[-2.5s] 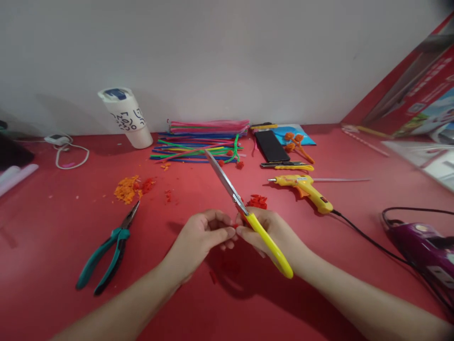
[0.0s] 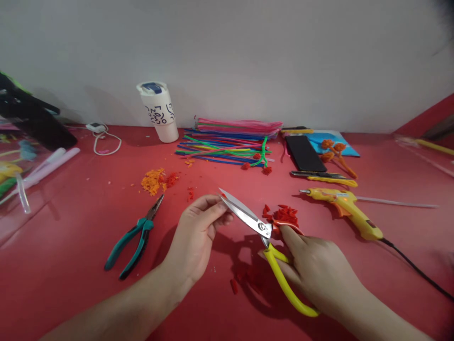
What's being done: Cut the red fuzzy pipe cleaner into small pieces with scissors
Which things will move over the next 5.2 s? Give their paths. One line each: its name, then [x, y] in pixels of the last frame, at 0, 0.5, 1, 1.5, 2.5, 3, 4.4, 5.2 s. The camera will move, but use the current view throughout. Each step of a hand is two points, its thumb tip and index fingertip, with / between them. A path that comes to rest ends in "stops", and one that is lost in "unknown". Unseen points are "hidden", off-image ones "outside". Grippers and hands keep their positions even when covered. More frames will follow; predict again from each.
yellow-handled scissors: [265, 235] [265, 235] [268, 230] [294, 208] [268, 235] [269, 236] [274, 230] [287, 211]
small red pipe cleaner piece: [224, 200] [224, 198] [229, 201] [268, 237] [230, 203] [229, 199] [232, 203] [269, 244]
left hand: [227, 205]/[227, 205] [227, 204]/[226, 205] [230, 206]/[232, 209] [268, 242]/[270, 250] [234, 208]/[235, 209] [233, 208]/[233, 207] [235, 208]/[234, 209] [268, 248]/[267, 249]
right hand: [268, 247]/[281, 246] [266, 250]/[283, 250] [268, 244]/[285, 250] [273, 232]/[273, 239] [269, 251]/[285, 252] [271, 250]/[289, 253] [270, 246]/[289, 252] [271, 241]/[279, 248]

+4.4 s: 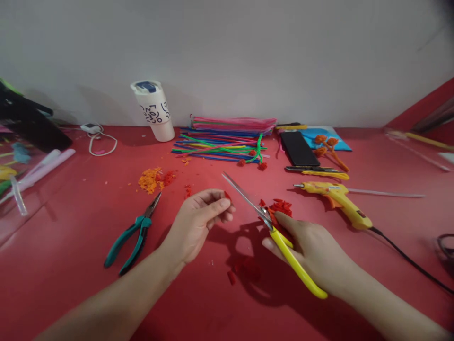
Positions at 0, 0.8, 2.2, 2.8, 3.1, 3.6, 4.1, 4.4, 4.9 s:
yellow-handled scissors: [269, 223] [280, 203] [260, 229] [260, 230] [260, 230] [268, 221] [289, 202] [278, 213] [290, 203]
small red pipe cleaner piece: [227, 197] [263, 235] [219, 192] [218, 190] [218, 190] [219, 192] [254, 226] [261, 239] [263, 235]
left hand: [230, 202]/[229, 203] [262, 239]/[261, 240] [221, 198]/[223, 198] [221, 198]/[222, 198] [220, 198]/[222, 196] [219, 196]/[220, 198] [253, 228]/[252, 231] [261, 244]/[261, 246] [259, 238]/[262, 246]
right hand: [265, 238]/[283, 243] [265, 233]/[273, 239] [263, 242]/[279, 245] [262, 241]/[278, 245] [262, 241]/[277, 244] [265, 236]/[283, 240] [267, 224]/[266, 230] [264, 236]/[268, 243] [268, 227]/[270, 238]

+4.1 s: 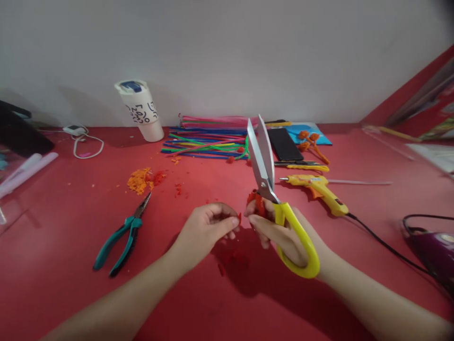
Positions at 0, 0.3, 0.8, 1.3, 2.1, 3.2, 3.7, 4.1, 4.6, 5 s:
yellow-handled scissors: [271, 194] [262, 204] [272, 194] [269, 196] [282, 183] [256, 211] [250, 216] [249, 220] stops
small red pipe cleaner piece: [240, 219] [247, 230] [248, 226] [248, 228] hidden hidden hidden hidden hidden hidden
small red pipe cleaner piece: hidden hidden hidden hidden hidden [246, 229] [214, 195] [209, 191] stops
left hand: [238, 220]/[239, 223] [247, 234]/[247, 236] [245, 229]/[248, 236] [251, 232]/[248, 237] [224, 242]/[229, 248] [250, 235]/[247, 236] [218, 199]/[218, 201] [212, 196]/[214, 199] stops
right hand: [251, 215]/[251, 222] [249, 227]/[253, 233] [252, 218]/[254, 228] [251, 220]/[254, 224] [271, 199]/[280, 207] [251, 231]/[255, 234] [248, 233]/[264, 229] [254, 231]/[264, 228] [253, 230]/[263, 227] [251, 232]/[266, 233]

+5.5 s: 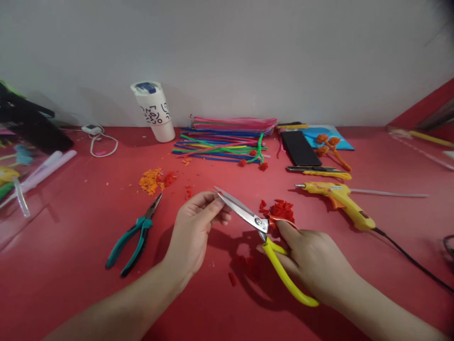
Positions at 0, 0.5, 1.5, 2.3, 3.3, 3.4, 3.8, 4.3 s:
yellow-handled scissors: [262, 231] [267, 223] [274, 217] [263, 230] [262, 231] [262, 231] [264, 224] [293, 204]
small red pipe cleaner piece: [220, 194] [233, 203] [250, 219] [221, 194] [220, 193] [220, 193] [223, 195] [264, 236]
left hand: [222, 201]/[225, 203] [234, 210]/[235, 212] [252, 226]/[249, 225] [225, 200]/[223, 203] [224, 200]/[225, 203] [224, 200]/[225, 203] [225, 200]/[225, 202] [267, 242]/[267, 250]
right hand: [268, 242]/[283, 246] [264, 236]/[281, 245] [266, 238]/[282, 243] [267, 244]/[278, 244] [262, 246]/[281, 249] [262, 245]/[281, 250] [263, 239]/[281, 242] [268, 228]/[270, 237]

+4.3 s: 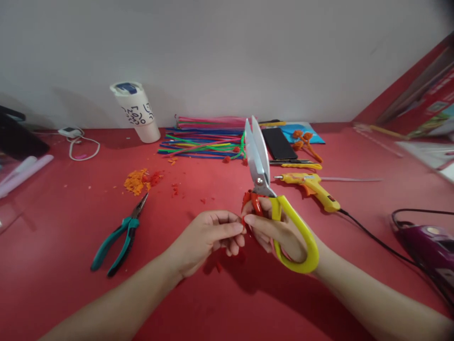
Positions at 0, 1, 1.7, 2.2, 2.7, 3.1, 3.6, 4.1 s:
yellow-handled scissors: [266, 191] [245, 217] [244, 219] [242, 221] [243, 220] [251, 211] [265, 192] [263, 198]
small red pipe cleaner piece: [243, 223] [206, 190] [203, 187] [200, 188] [199, 186] [208, 190] [244, 223] [242, 221]
left hand: [245, 227]/[245, 234] [208, 197]/[210, 196] [205, 195]/[208, 196] [204, 196]/[204, 198] [203, 194]/[205, 196] [209, 197]/[211, 201] [242, 226]/[244, 236] [243, 225]/[241, 226]
right hand: [246, 215]/[248, 223] [244, 232]/[261, 229] [246, 228]/[262, 231] [243, 230]/[258, 232] [243, 230]/[259, 232] [249, 224]/[261, 229] [248, 217]/[255, 227] [249, 219]/[257, 223]

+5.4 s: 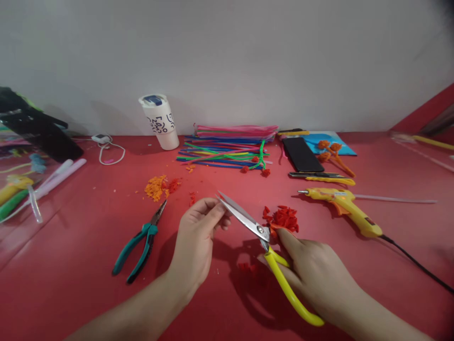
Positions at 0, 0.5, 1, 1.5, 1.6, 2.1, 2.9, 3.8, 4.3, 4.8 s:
yellow-handled scissors: [264, 239] [263, 238] [269, 236] [272, 219] [272, 221] [302, 194] [288, 212] [270, 233] stops
small red pipe cleaner piece: [221, 199] [220, 197] [222, 199] [259, 233] [260, 239] hidden hidden hidden hidden hidden
small red pipe cleaner piece: hidden hidden hidden hidden hidden [249, 272] [248, 270] [260, 252] [262, 247] [261, 249]
left hand: [224, 207]/[224, 210] [224, 206]/[225, 212] [225, 205]/[224, 210] [253, 240]/[257, 244] [257, 244]/[261, 250] [242, 223]/[237, 235] [238, 264]/[240, 274] [252, 255]/[252, 254] [257, 253]/[265, 255] [254, 252]/[263, 253]
right hand: [266, 253]/[281, 256] [266, 253]/[282, 259] [266, 249]/[287, 258] [266, 240]/[272, 241] [266, 243]/[272, 244] [291, 215]/[300, 224] [280, 226]/[289, 232] [266, 255]/[278, 262] [267, 250]/[277, 255] [264, 250]/[282, 256]

